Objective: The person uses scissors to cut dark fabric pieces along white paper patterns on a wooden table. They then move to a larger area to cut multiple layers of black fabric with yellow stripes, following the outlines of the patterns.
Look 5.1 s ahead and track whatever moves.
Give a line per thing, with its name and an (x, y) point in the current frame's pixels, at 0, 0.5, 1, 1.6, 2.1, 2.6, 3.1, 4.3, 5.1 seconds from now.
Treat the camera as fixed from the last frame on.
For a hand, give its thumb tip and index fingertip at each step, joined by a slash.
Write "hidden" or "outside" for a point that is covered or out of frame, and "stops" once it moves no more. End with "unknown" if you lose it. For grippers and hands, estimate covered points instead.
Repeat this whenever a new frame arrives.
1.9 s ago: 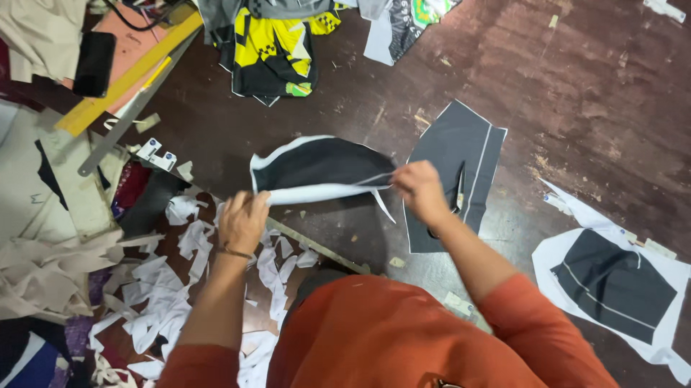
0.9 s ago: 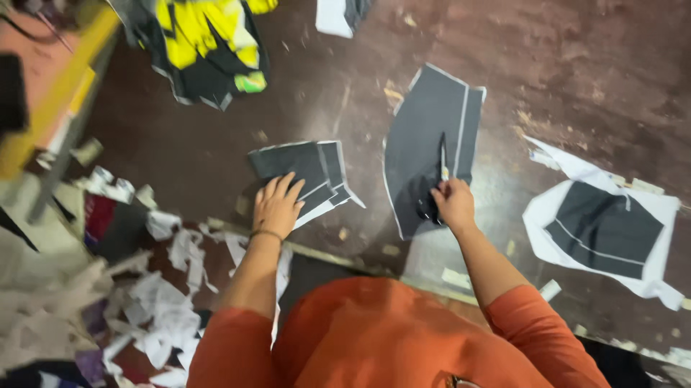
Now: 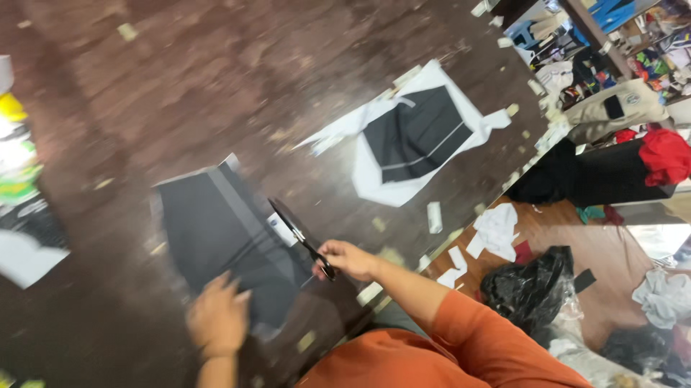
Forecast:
black scissors: (303, 240) (510, 107) outside (496, 98) (491, 128) (474, 139) (489, 127) (454, 190) (432, 249)
trimmed dark sleeve panel with stripe: (225, 239) (211, 268) stops
dark sleeve panel with wide white margin: (416, 135) (415, 132) (377, 71) (380, 134) (389, 144) (395, 180) (411, 161) (391, 144) (393, 150)
left hand: (247, 300)/(239, 287) (376, 197)/(366, 197) (271, 63)/(260, 65) (348, 218)/(344, 212) (377, 234)/(366, 220) (335, 235)/(335, 220) (316, 211)/(312, 208) (382, 277)/(373, 278) (385, 285)/(377, 284)
right hand: (319, 266)/(322, 266) (488, 140)/(502, 136) (468, 27)/(480, 28) (469, 129)/(480, 122) (472, 160)/(476, 149) (464, 179)/(465, 169) (474, 153)/(486, 146) (457, 231)/(461, 218) (416, 277)/(425, 285)

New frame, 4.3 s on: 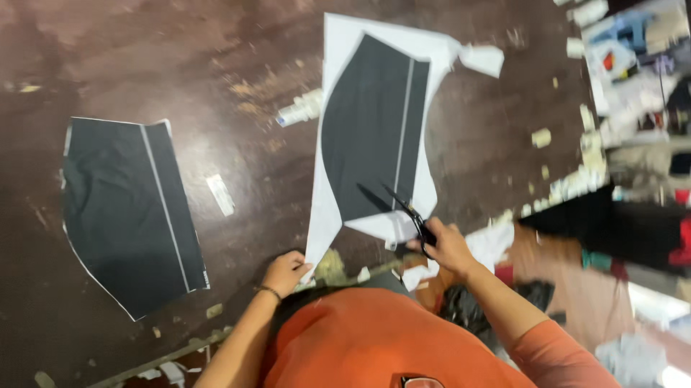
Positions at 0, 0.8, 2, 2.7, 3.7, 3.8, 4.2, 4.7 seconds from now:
black scissors: (411, 214) (351, 260) (350, 241) (343, 225) (327, 199) (322, 195) (316, 185) (311, 172)
left hand: (315, 270)/(309, 267) (314, 280)/(310, 274) (311, 281)/(309, 276) (310, 280)/(309, 277) (313, 284)/(313, 281) (313, 285)/(314, 281) (311, 286)/(304, 285) (310, 288)/(304, 286)
right hand: (413, 252)/(426, 237) (344, 286)/(353, 296) (343, 261)/(355, 271) (337, 246)/(349, 255) (317, 210)/(325, 225) (312, 212)/(322, 225) (302, 199)/(314, 214) (297, 186)/(308, 201)

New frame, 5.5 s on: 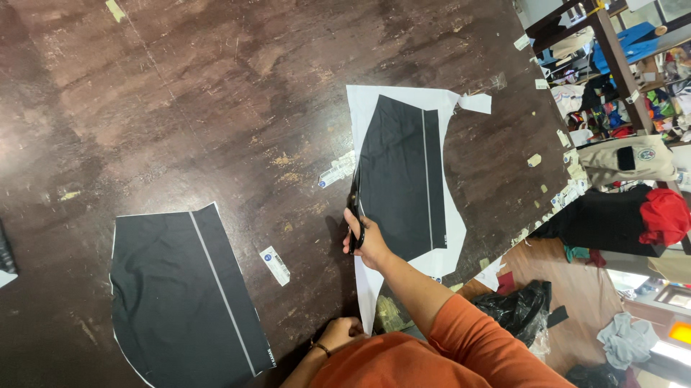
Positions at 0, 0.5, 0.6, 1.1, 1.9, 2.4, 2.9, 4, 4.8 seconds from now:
black scissors: (355, 205) (352, 199) (353, 195) (354, 179) (358, 159) (361, 150) (364, 144) (338, 248) (554, 374)
dark sleeve panel with wide white margin: (402, 176) (402, 175) (402, 176) (403, 176) (404, 174) (405, 176) (406, 175) (411, 179) (424, 175)
long white offcut strip: hidden hidden hidden hidden hidden hidden hidden (345, 197) (464, 334)
left hand: (372, 343)/(366, 340) (370, 340)/(365, 342) (372, 341)/(366, 342) (371, 343)/(366, 342) (368, 343)/(363, 343) (367, 346)/(366, 343) (365, 344)/(363, 344) (330, 312)/(331, 309) (424, 213)/(429, 197)
right hand: (346, 215)/(353, 236) (343, 203)/(350, 222) (345, 199)/(348, 221) (349, 179)/(348, 205) (353, 157)/(350, 184) (356, 147)/(352, 173) (355, 142)/(360, 167) (337, 293)/(339, 281) outside

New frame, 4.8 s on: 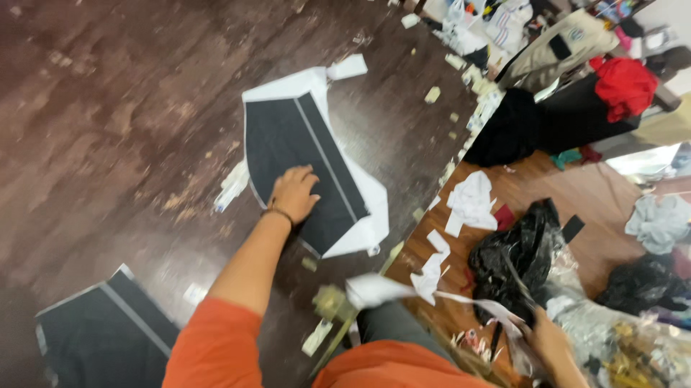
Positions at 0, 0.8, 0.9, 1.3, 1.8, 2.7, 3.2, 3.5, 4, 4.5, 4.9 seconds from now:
black scissors: (526, 300) (352, 198) (368, 173) (371, 182) (374, 317) (347, 326) (338, 327) (331, 321) (324, 315) (314, 306) (313, 304)
dark sleeve panel with wide white margin: (302, 167) (284, 176) (302, 190) (325, 204) (326, 213) (324, 220) (322, 222) stops
left hand: (320, 201)/(320, 184) (254, 178)/(221, 167) (265, 218)/(236, 206) (318, 285)/(302, 273) (317, 331)/(313, 309) (315, 336)/(313, 314) (315, 338)/(312, 316) (315, 339)/(312, 318) (315, 339)/(311, 318) (314, 338)/(311, 319) (306, 326)/(301, 308)
right hand: (512, 323)/(530, 321) (372, 178)/(387, 190) (392, 165)/(388, 169) (391, 203)/(398, 190) (381, 344)/(393, 343) (352, 355)/(367, 353) (342, 357)/(356, 353) (333, 350)/(349, 348) (321, 341)/(339, 340) (314, 330)/(332, 330) (315, 330)/(332, 330)

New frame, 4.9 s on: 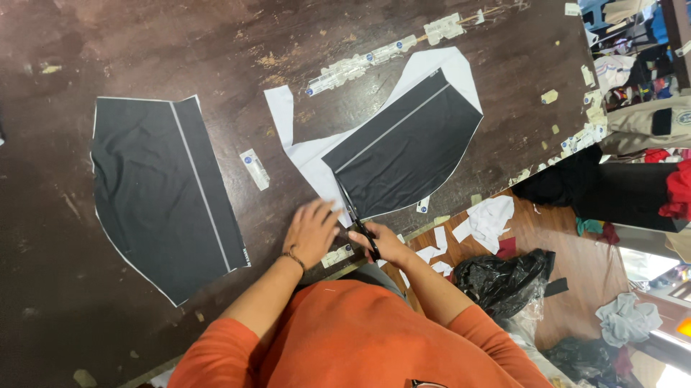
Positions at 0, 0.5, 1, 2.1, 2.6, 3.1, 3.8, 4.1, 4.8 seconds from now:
black scissors: (356, 219) (367, 200) (362, 193) (385, 120) (439, 183) (428, 250) (426, 250) (424, 244) (414, 227)
dark sleeve panel with wide white margin: (403, 145) (406, 144) (406, 141) (356, 104) (395, 111) (391, 119) stops
left hand: (340, 235)/(341, 217) (331, 220)/(331, 201) (328, 207)/(323, 194) (375, 237)/(364, 217) (389, 243)/(387, 228) (396, 259)/(398, 241) (397, 260)/(396, 244) stops
right hand: (349, 242)/(362, 250) (364, 223)/(380, 224) (366, 226)/(382, 224) (398, 148)/(402, 135) (441, 214)/(449, 211) (434, 278)/(441, 279) (423, 274)/(433, 276) (420, 268)/(431, 270) (410, 249)/(421, 254)

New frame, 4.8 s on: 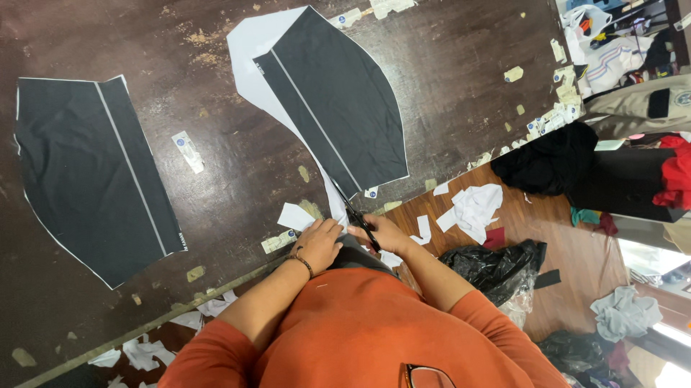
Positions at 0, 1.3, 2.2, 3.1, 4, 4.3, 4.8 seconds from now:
black scissors: (354, 214) (335, 187) (325, 166) (319, 154) (298, 129) (295, 124) (290, 117)
left hand: (341, 251)/(342, 236) (346, 253)/(345, 241) (347, 249)/(343, 247) (282, 125)/(249, 101) (283, 125)/(255, 97) stops
right hand: (347, 238)/(362, 243) (331, 204)/(347, 211) (320, 186)/(336, 193) (315, 176)/(331, 183) (292, 149)/(309, 159) (285, 143)/(302, 153) (287, 140)/(305, 151)

